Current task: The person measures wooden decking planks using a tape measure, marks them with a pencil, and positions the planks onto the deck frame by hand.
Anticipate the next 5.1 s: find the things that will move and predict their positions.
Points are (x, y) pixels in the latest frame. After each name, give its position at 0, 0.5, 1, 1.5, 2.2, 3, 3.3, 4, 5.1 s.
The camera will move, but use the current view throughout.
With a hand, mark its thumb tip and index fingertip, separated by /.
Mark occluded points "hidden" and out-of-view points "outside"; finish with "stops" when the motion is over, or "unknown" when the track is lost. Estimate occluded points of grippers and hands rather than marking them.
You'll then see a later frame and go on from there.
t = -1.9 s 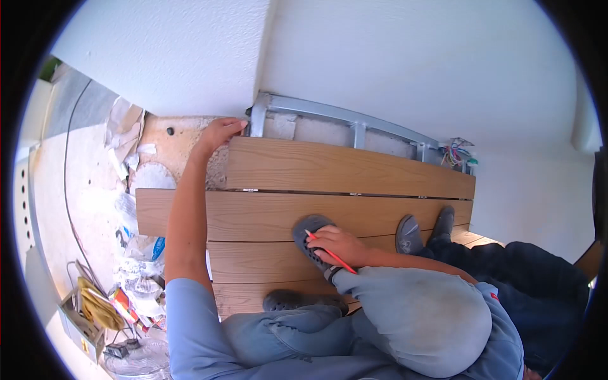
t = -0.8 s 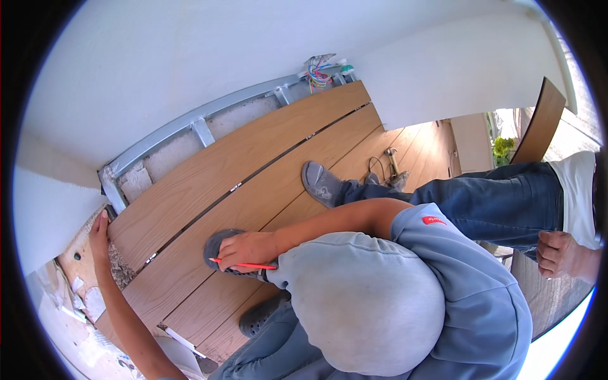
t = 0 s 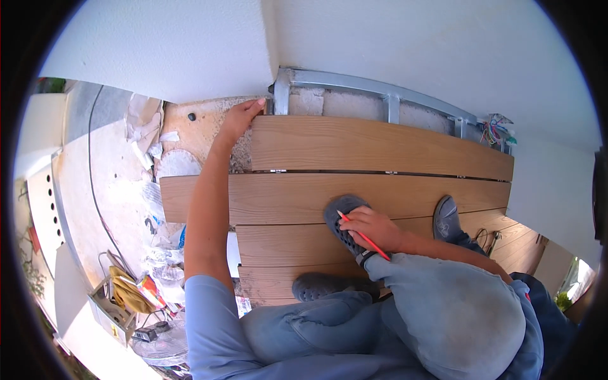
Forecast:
red pencil: (365, 237) (365, 236) (349, 235) (353, 235) (359, 234) (305, 123) (306, 124) (292, 128) (419, 182)
left hand: (266, 100)/(263, 104) (266, 100)/(262, 104) (245, 108)/(247, 109) (259, 100)/(260, 103) (267, 105)/(262, 107) (275, 104)/(268, 103) (275, 102)/(268, 102) (264, 99)/(265, 111) (262, 103)/(260, 105)
right hand: (354, 233)/(345, 227) (353, 232)/(344, 226) (340, 238)/(333, 232) (351, 232)/(344, 226) (347, 235)/(338, 228) (285, 117)/(287, 115) (286, 117)/(287, 116) (273, 121)/(273, 120) (404, 186)/(420, 166)

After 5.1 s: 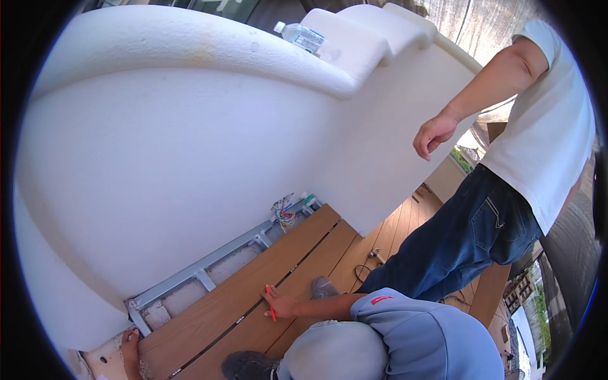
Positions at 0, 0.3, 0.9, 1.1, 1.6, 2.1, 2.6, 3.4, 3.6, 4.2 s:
red pencil: (271, 303) (269, 304) (273, 306) (271, 304) (272, 307) (277, 302) (271, 306) (260, 314) stops
left hand: (134, 334)/(135, 336) (132, 334)/(134, 334) (135, 333)/(136, 336) (131, 333)/(133, 335) (133, 337)/(133, 338) (129, 332)/(132, 334) (134, 336)/(135, 331) (127, 336)/(126, 332) (126, 334)/(124, 332) (122, 339)/(123, 341)

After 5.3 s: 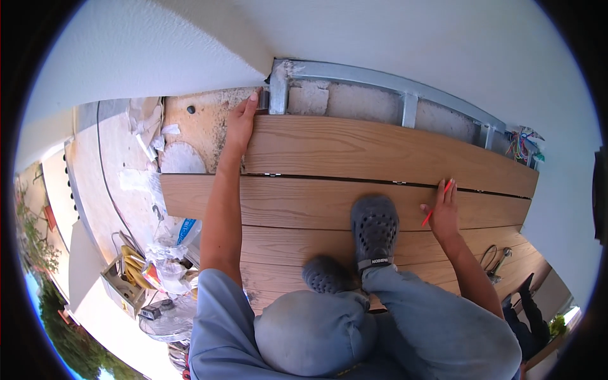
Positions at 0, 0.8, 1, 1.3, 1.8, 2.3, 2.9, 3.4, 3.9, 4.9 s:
red pencil: (437, 203) (444, 205) (442, 204) (445, 200) (444, 200) (424, 201) (420, 192) stops
left hand: (255, 95)/(259, 94) (250, 95)/(265, 95) (248, 98)/(265, 97) (247, 96)/(266, 94) (246, 96)/(266, 94) (238, 109)/(257, 98) (248, 90)/(258, 87) (249, 92)/(256, 89) (249, 93)/(255, 90) (248, 98)/(250, 95)
right hand: (423, 205)/(445, 181) (430, 205)/(451, 180) (427, 206)/(448, 181) (430, 203)/(450, 178) (429, 203)/(449, 177) (412, 207)/(433, 182) (406, 197)/(429, 173) (407, 196)/(429, 173) unknown

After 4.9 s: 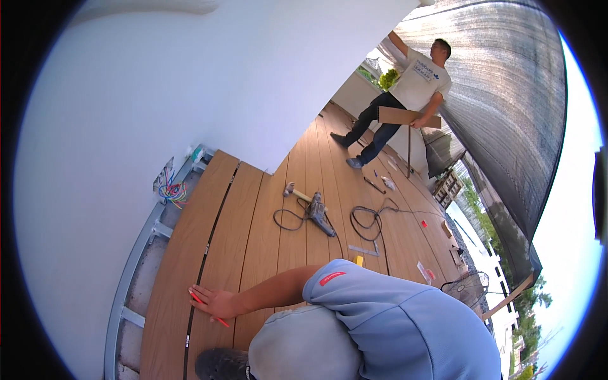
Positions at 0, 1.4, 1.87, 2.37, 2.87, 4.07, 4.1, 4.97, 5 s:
red pencil: (209, 309) (209, 315) (216, 314) (218, 313) (224, 306) (218, 311) (219, 311) (252, 238) (261, 230)
right hand: (214, 322)/(193, 298) (217, 319)/(194, 308) (225, 325)/(199, 311) (226, 323)/(200, 310) (226, 324)/(198, 313) (227, 322)/(201, 309) (227, 322)/(201, 308) (245, 243)/(243, 238) (253, 230)/(254, 227)

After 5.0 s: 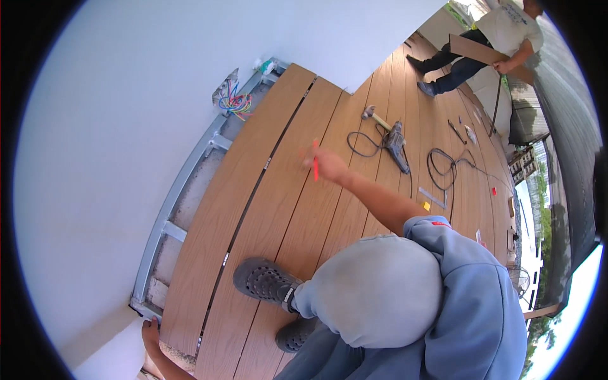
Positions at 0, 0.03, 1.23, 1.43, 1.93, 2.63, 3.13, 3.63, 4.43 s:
red pencil: (315, 161) (327, 153) (323, 163) (308, 188) (305, 197) stops
right hand: (307, 166)/(306, 160) (318, 152)/(319, 150) (327, 169)/(329, 170) (309, 196)/(314, 198) (304, 210)/(315, 210) stops

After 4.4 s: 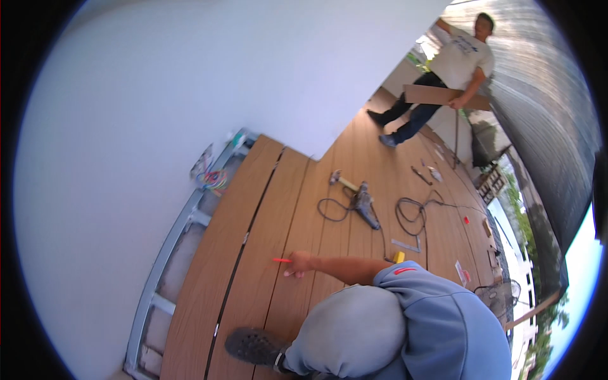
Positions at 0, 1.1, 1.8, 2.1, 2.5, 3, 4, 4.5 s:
red pencil: (284, 260) (283, 261) (283, 265) (285, 264) (279, 266) (294, 264) (315, 256) (294, 283)
right hand: (284, 274)/(293, 274) (284, 274)/(292, 271) (283, 275)/(289, 269) (281, 275)/(288, 268) (286, 276)/(289, 270) (292, 273)/(295, 269) (317, 262)/(321, 260) (306, 287)/(304, 283)

